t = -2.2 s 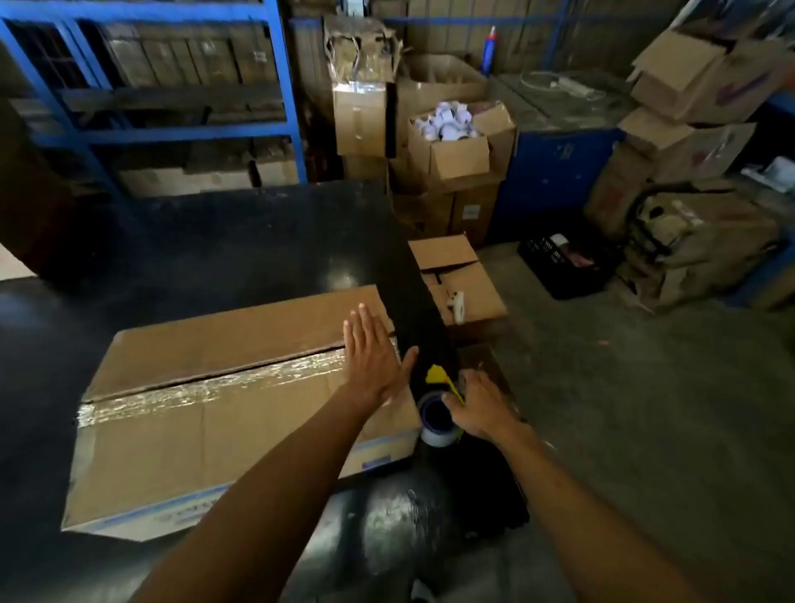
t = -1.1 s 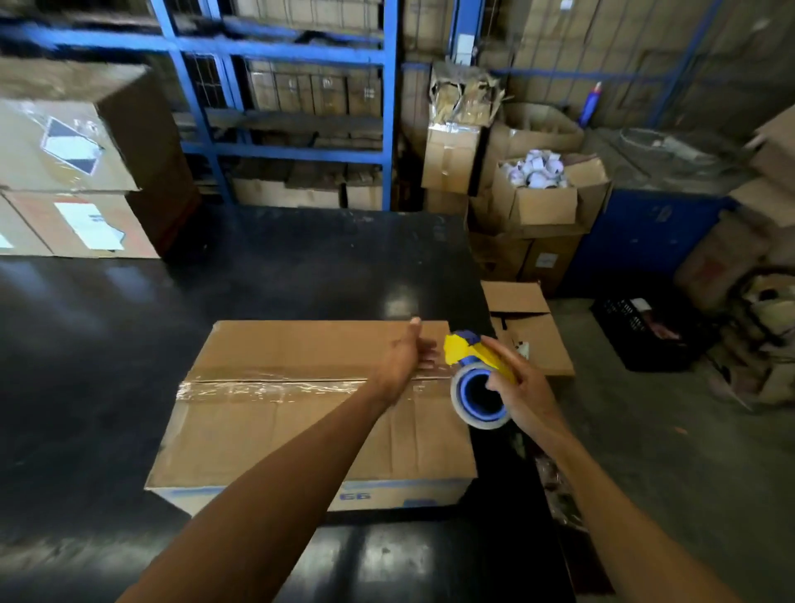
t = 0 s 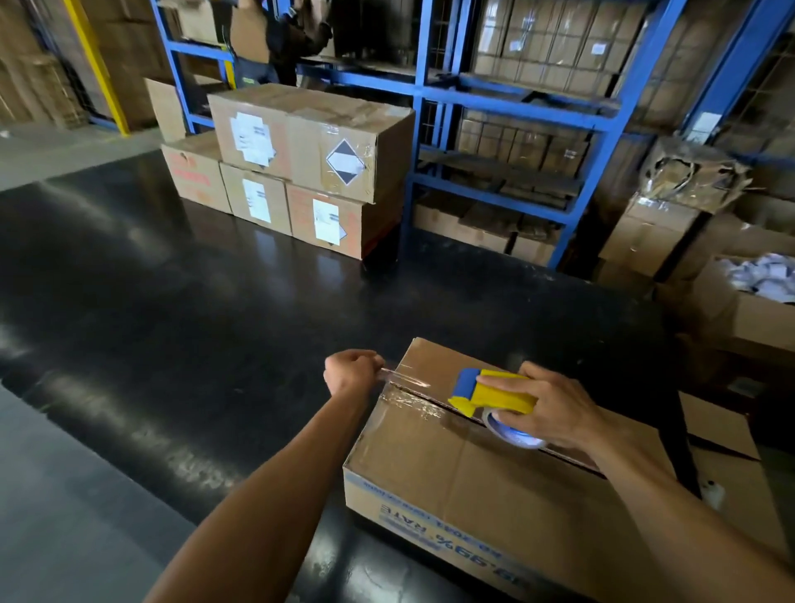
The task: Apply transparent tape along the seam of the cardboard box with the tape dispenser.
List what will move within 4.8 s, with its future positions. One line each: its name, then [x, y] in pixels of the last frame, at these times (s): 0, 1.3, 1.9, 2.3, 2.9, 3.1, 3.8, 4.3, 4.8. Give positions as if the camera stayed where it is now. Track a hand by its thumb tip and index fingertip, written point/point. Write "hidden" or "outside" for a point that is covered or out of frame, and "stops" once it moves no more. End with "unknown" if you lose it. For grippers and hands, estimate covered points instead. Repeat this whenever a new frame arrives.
yellow and blue tape dispenser: [499, 404] [479, 413] [566, 449] [564, 450] [639, 479] [654, 486] [688, 498] [745, 541] [728, 524]
left hand: [374, 362]/[378, 357] [423, 366]/[392, 350] [423, 364]/[389, 353] [504, 419]/[470, 386] [512, 418]/[467, 388] [524, 423]/[480, 388] [586, 473]/[574, 432] [598, 476]/[576, 432] [676, 516]/[606, 454]
right hand: [497, 413]/[481, 373] [466, 415]/[461, 390] [554, 456]/[534, 425] [551, 458]/[533, 426] [630, 483]/[602, 449] [642, 490]/[614, 456] [681, 507]/[648, 467] [754, 568]/[709, 518] [715, 531]/[697, 503]

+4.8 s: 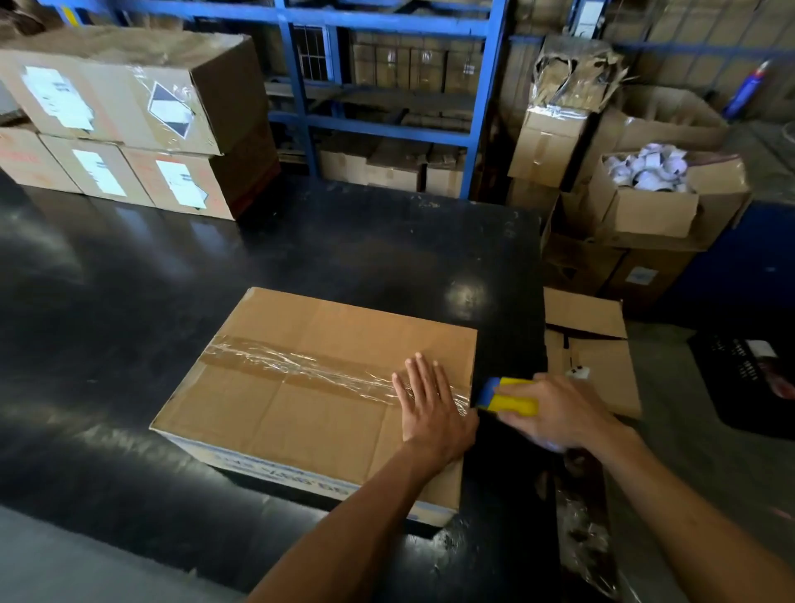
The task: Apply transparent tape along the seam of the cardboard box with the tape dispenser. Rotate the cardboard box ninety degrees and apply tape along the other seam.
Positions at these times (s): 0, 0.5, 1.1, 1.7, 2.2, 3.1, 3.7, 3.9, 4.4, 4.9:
brown cardboard box: [323, 395] [346, 401] [315, 390] [323, 383] stops
yellow and blue tape dispenser: [515, 402] [434, 371] [354, 479] [236, 536] [222, 505] [284, 505] [285, 506] [280, 505] [361, 520] [396, 534]
left hand: [473, 405]/[430, 364] [347, 510]/[395, 448] [293, 493]/[343, 438] [198, 461]/[243, 477] [205, 438]/[227, 459] [180, 452]/[186, 449] [167, 424]/[171, 401] [244, 473]/[267, 430] [244, 473]/[268, 426] [315, 502]/[344, 450]
right hand: [500, 411]/[498, 389] [424, 340]/[429, 322] [334, 448]/[355, 414] [226, 566]/[227, 500] [212, 540]/[218, 473] [285, 564]/[269, 502] [280, 533]/[268, 476] [276, 532]/[260, 477] [361, 577]/[347, 509] [395, 587]/[386, 520]

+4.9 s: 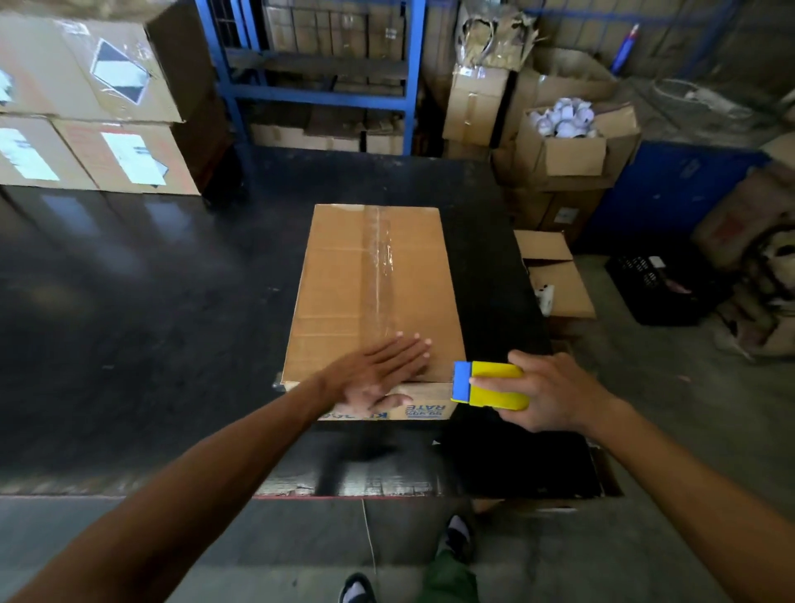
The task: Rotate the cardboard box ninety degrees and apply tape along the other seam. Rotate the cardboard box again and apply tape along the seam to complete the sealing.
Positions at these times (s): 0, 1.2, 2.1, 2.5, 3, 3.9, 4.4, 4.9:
brown cardboard box: [375, 308] [375, 308] [375, 308] [403, 308] [403, 299] [405, 279] [422, 278] [414, 285]
yellow and blue tape dispenser: [492, 385] [510, 386] [530, 293] [506, 264] [508, 245] [508, 236] [491, 272] [482, 312]
left hand: [408, 392]/[420, 349] [424, 386]/[438, 350] [472, 348]/[423, 314] [440, 327]/[393, 285] [405, 349]/[388, 274] [445, 339]/[444, 281] [441, 343]/[443, 297] [423, 360]/[432, 307]
right hand: [503, 417]/[478, 381] [515, 416]/[494, 386] [518, 310]/[525, 282] [496, 256]/[503, 237] [502, 229]/[507, 218] [508, 217]/[511, 211] [484, 257]/[490, 241] [471, 302]/[475, 275]

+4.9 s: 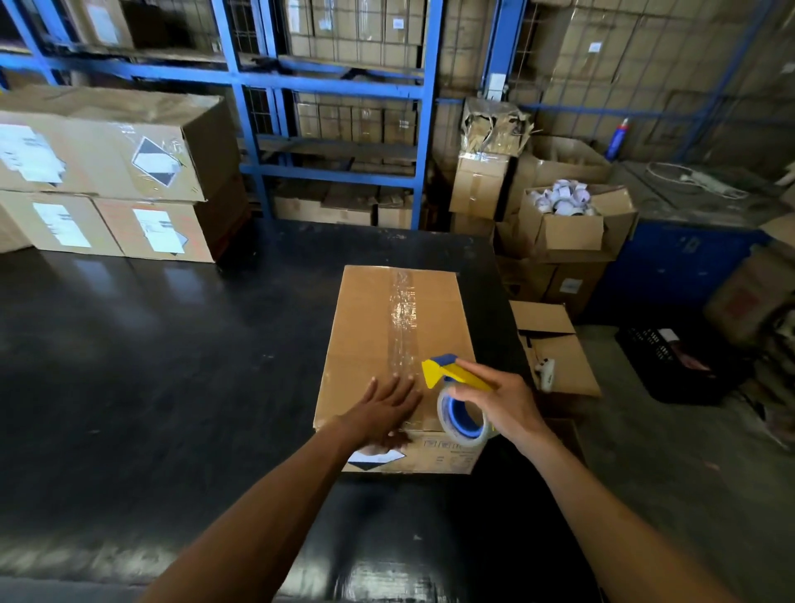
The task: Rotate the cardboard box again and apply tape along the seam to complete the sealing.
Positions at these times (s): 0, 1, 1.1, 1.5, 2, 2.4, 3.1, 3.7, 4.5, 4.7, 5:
yellow and blue tape dispenser: [460, 398] [368, 434] [389, 426] [415, 434] [413, 432] [410, 429] [412, 429] [499, 430] [538, 423] [529, 423] [520, 437]
left hand: [405, 442]/[417, 385] [348, 411]/[352, 416] [319, 394]/[326, 400] [313, 419]/[317, 419] [315, 419]/[316, 415] [302, 411]/[292, 391] [367, 437]/[374, 395] [399, 439]/[404, 391] [433, 436]/[445, 398] stops
right hand: [448, 387]/[454, 358] [388, 451]/[376, 405] [409, 445]/[394, 400] [439, 455]/[417, 421] [436, 463]/[414, 432] [427, 451]/[405, 419] [426, 457]/[412, 434] [517, 469]/[489, 428] [552, 464]/[523, 418] [543, 462]/[517, 424] [526, 478]/[508, 446]

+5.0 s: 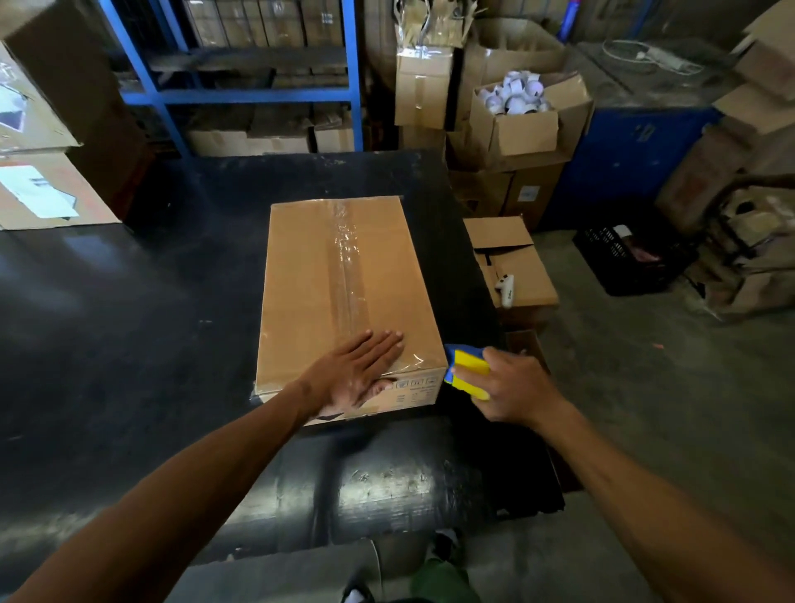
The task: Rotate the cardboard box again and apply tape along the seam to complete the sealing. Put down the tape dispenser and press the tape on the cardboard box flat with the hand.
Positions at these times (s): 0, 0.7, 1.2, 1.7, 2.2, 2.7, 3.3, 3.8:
brown cardboard box: [348, 305] [348, 305] [348, 305] [305, 310] [309, 321] [317, 316] stops
left hand: [389, 379]/[398, 341] [455, 355]/[421, 310] [451, 345]/[380, 310] [355, 398]/[302, 332] [293, 401]/[245, 345] [316, 377]/[295, 326] [309, 368]/[294, 316] [309, 362]/[291, 319]
right hand: [485, 405]/[465, 377] [492, 357]/[492, 350] [465, 315]/[482, 299] [346, 330]/[355, 301] [329, 353]/[343, 311] [343, 355]/[359, 316] [408, 327]/[444, 301] [361, 340]/[395, 316]

